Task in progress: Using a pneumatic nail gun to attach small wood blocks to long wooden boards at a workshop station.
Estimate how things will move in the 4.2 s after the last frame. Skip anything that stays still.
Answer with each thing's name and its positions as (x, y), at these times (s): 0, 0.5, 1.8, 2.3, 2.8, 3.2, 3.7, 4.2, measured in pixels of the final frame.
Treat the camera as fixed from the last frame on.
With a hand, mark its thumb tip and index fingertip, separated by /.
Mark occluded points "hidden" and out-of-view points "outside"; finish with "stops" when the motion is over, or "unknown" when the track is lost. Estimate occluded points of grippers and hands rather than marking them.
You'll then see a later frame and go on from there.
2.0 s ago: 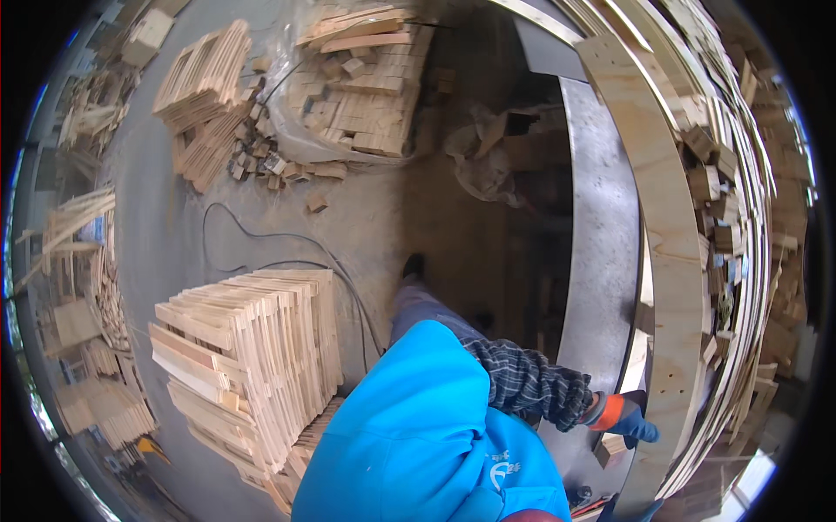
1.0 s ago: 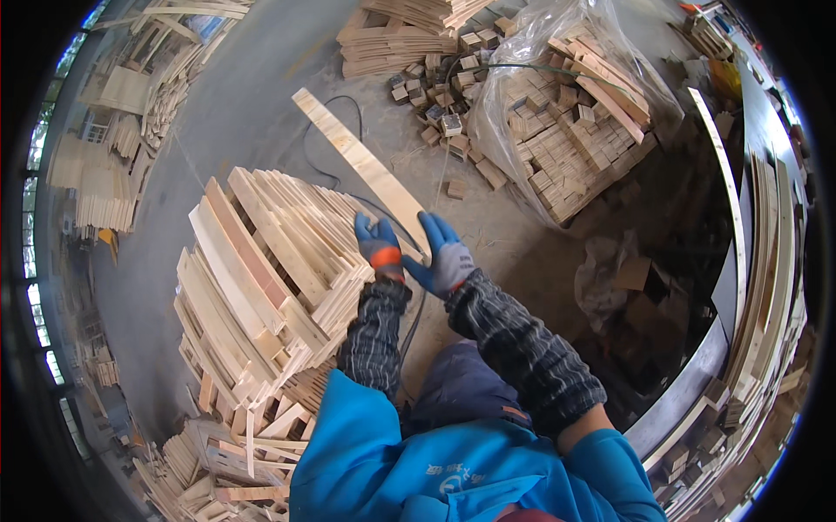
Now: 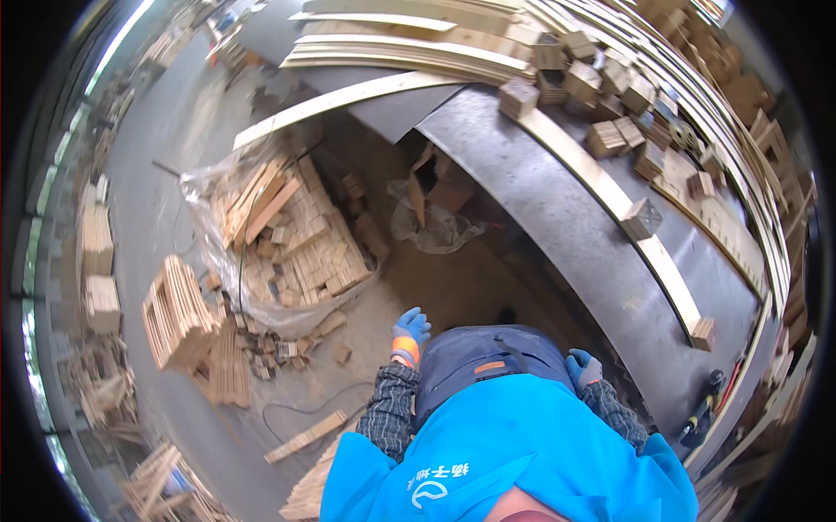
stacked long pale boards: (398, 46) (398, 46) (416, 97) (429, 121) (423, 107) (424, 112) (421, 104) (442, 150)
gray-faced plywood block: hidden hidden hidden hidden hidden hidden (641, 111) (656, 234)
left hand: (420, 314)/(418, 306) (443, 230)/(442, 224) (421, 89)/(448, 98) (455, 123)/(462, 124) (453, 123)/(466, 114) (451, 130)/(463, 123) (449, 122)/(465, 113) (451, 132)/(455, 121)
right hand: (572, 357)/(577, 350) (588, 242)/(594, 231) (492, 140)/(511, 143) (533, 189)/(548, 163) (618, 121)/(636, 94) (639, 107)/(654, 108) (642, 111)/(664, 118) (657, 254)/(680, 238)

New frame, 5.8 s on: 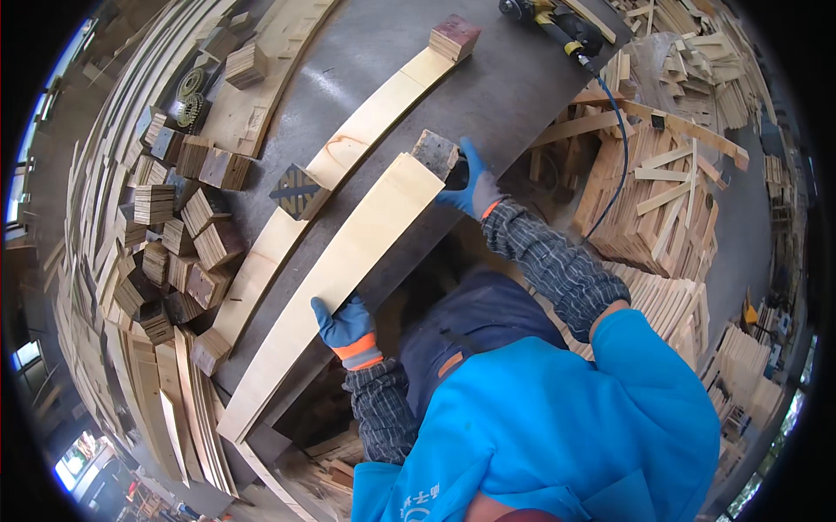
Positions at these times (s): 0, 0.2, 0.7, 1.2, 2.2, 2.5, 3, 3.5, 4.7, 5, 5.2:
stacked long pale boards: (333, 281) (325, 282) (345, 266) (351, 265) (325, 303) (329, 298) (333, 295) (339, 279) (343, 268) stops
left hand: (316, 301)/(318, 285) (307, 309)/(309, 291) (326, 291)/(328, 275) (384, 290)/(381, 283) (395, 259)/(353, 219) (433, 212)/(386, 170) (423, 211)/(391, 177) (444, 203)/(396, 162) (445, 192)/(409, 158) stops
right hand: (439, 190)/(468, 139) (432, 189)/(461, 137) (446, 209)/(467, 157) (473, 181)/(469, 131) (449, 156)/(422, 147) (456, 178)/(438, 132) (448, 171)/(441, 146) (449, 175)/(448, 144) (431, 209)/(447, 159) stops

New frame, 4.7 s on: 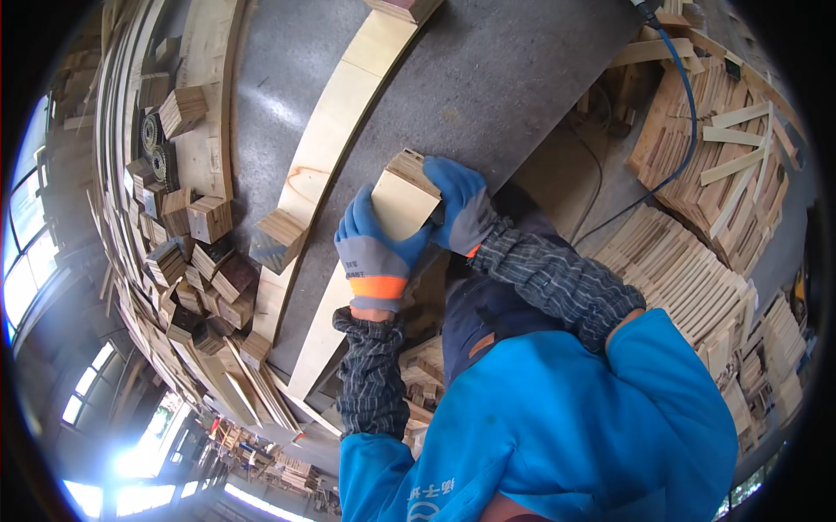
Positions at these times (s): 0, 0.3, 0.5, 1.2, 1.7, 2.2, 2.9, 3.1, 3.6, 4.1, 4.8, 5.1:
stacked long pale boards: (334, 303) (334, 302) (334, 299) (335, 299) (336, 297) (343, 294) (349, 293) stops
gray-faced plywood block: (413, 168) (412, 169) (412, 168) (414, 166) (417, 165) (420, 163) (433, 164) hidden hidden hidden hidden hidden
yellow pneumatic nail gun: outside outside outside outside outside outside outside outside (482, 199) (351, 333) (457, 286) (452, 290)
right hand: (423, 220)/(430, 166) (425, 222)/(429, 167) (425, 223)/(430, 169) (427, 221)/(432, 166) (429, 218)/(434, 165) (429, 213)/(435, 165) outside outside (633, 247)/(634, 234) (527, 354)/(520, 285) (558, 364)/(571, 362) (539, 348)/(547, 338)

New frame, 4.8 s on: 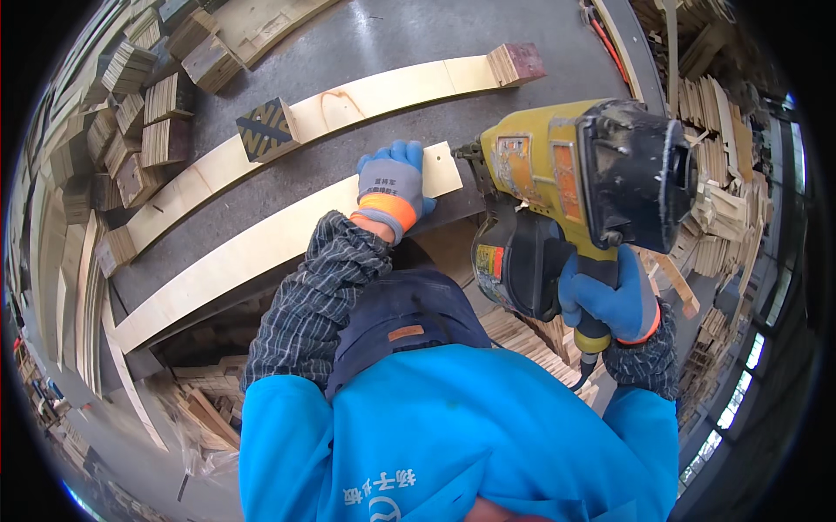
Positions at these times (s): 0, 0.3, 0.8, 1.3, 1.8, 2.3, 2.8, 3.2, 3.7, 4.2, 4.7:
stacked long pale boards: (281, 236) (282, 236) (280, 240) (275, 246) (264, 229) (256, 232) (252, 241) (244, 267) (233, 268) (190, 296) (182, 280)
reddish-faced plywood block: (137, 180) (137, 180) (137, 180) (137, 180) (137, 180) (137, 180) (129, 189) (110, 242) (121, 337) stops
yellow pneumatic nail gun: (575, 196) (560, 201) (571, 204) (608, 174) (567, 104) (582, 120) stops
left hand: (427, 197)/(416, 156) (431, 192)/(418, 152) (381, 228)/(359, 157) (372, 227)/(355, 164) (215, 276)/(229, 275) (312, 212)/(327, 204) (227, 276)/(240, 263) (231, 290)/(244, 288) (233, 289)/(245, 281) (208, 304)/(192, 305) (189, 287)/(163, 300)
right hand: (572, 286)/(574, 291) (555, 279)/(555, 277) (570, 298)/(570, 306) (605, 260)/(609, 270) (577, 132)/(583, 114) (414, 157)/(398, 107) (164, 176)/(134, 145) (155, 198)/(114, 187) (161, 271)/(129, 274) (184, 310)/(149, 272) (179, 307)/(144, 277)

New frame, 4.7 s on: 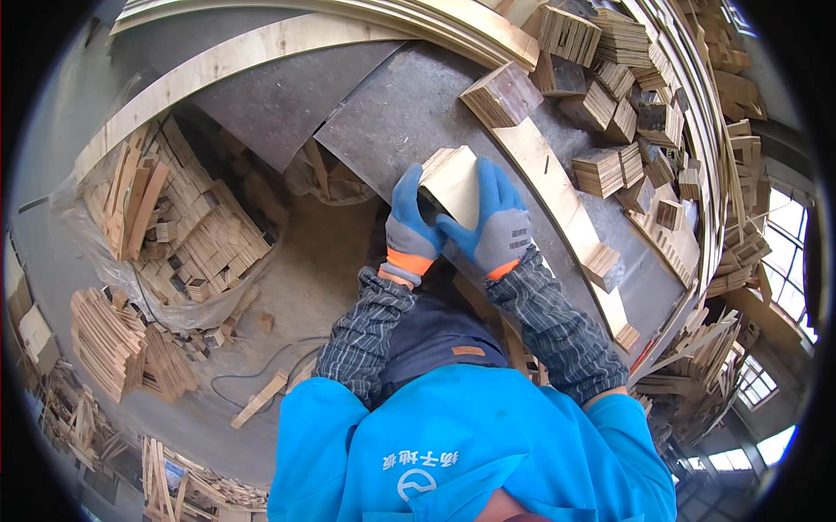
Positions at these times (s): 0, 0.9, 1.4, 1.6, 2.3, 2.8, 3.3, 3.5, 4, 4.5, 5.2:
stacked long pale boards: (533, 261) (531, 256) (532, 256) (531, 255) (531, 256) (538, 290) (548, 328) (498, 301) (491, 286) (520, 279) (516, 260)
reddish-faced plywood block: (438, 164) (437, 157) (437, 156) (437, 156) (439, 156) (443, 155) (446, 154) (447, 154) hidden hidden (422, 183)
yellow pneumatic nail gun: (608, 377) (608, 377) (608, 377) (608, 377) (608, 377) (608, 377) (608, 377) (608, 377) (596, 358) (639, 382) (641, 267)
left hand: (455, 212)/(422, 170) (446, 211)/(427, 177) (444, 210)/(427, 177) (443, 210)/(426, 177) (443, 218)/(419, 182) (471, 261)/(487, 250) (442, 219)/(456, 205) (418, 199)/(430, 196) (424, 202)/(424, 187) (456, 206)/(453, 196) (506, 234)/(502, 221)
right hand: (451, 223)/(485, 162) (449, 224)/(480, 168) (452, 225)/(481, 169) (453, 226)/(481, 170) (452, 227)/(479, 171) (423, 215)/(454, 164) (538, 238)/(591, 192) (631, 349)/(643, 345) (589, 370)/(592, 362) (630, 390)/(628, 391) (635, 318)/(630, 287)

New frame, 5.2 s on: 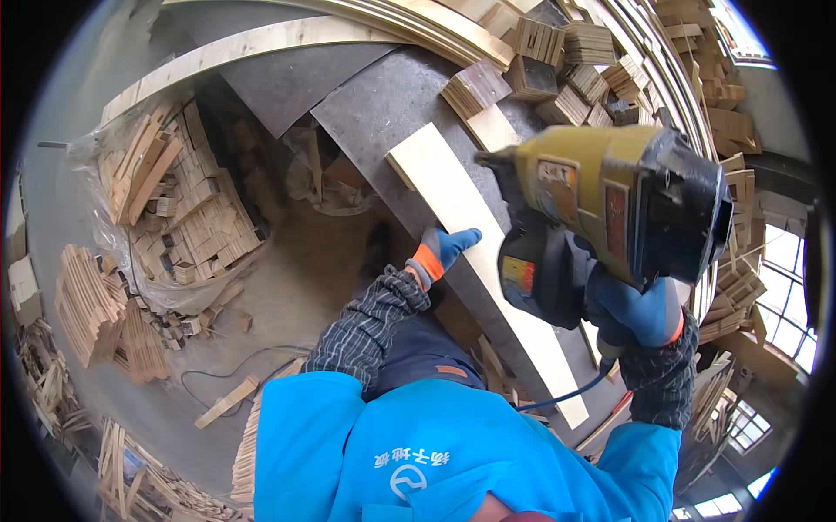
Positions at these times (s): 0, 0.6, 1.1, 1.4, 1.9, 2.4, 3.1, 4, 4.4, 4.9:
stacked long pale boards: (490, 261) (483, 236) (459, 218) (477, 251) (490, 303) (523, 337) (515, 323) (519, 325) (521, 331) (563, 360)
reddish-faced plywood block: (398, 171) (398, 171) (398, 171) hidden hidden hidden hidden (453, 148) (461, 157) hidden
brown plywood block: (628, 175) (628, 175) (628, 175) (628, 175) (628, 175) (628, 175) (628, 175) (599, 307) (587, 292) (600, 303)
yellow pneumatic nail gun: (601, 209) (566, 169) (544, 161) (624, 220) (608, 427) (589, 419) (588, 426) stops
left hand: (480, 232)/(478, 222) (486, 236)/(486, 216) (466, 232)/(484, 211) (471, 233)/(480, 228) (421, 236)/(432, 237) (490, 329)/(530, 297) (495, 310)/(527, 295) (496, 323)/(536, 306) (495, 312)/(532, 300) (528, 329)/(568, 310)
right hand: (608, 285)/(600, 256) (568, 246)/(560, 215) (556, 227)/(538, 197) (598, 317)/(590, 279) (584, 445)/(585, 438) (579, 429)/(582, 428) (627, 358)/(648, 350) (592, 304)/(615, 306) (580, 300)/(597, 293) (558, 399)/(592, 375)

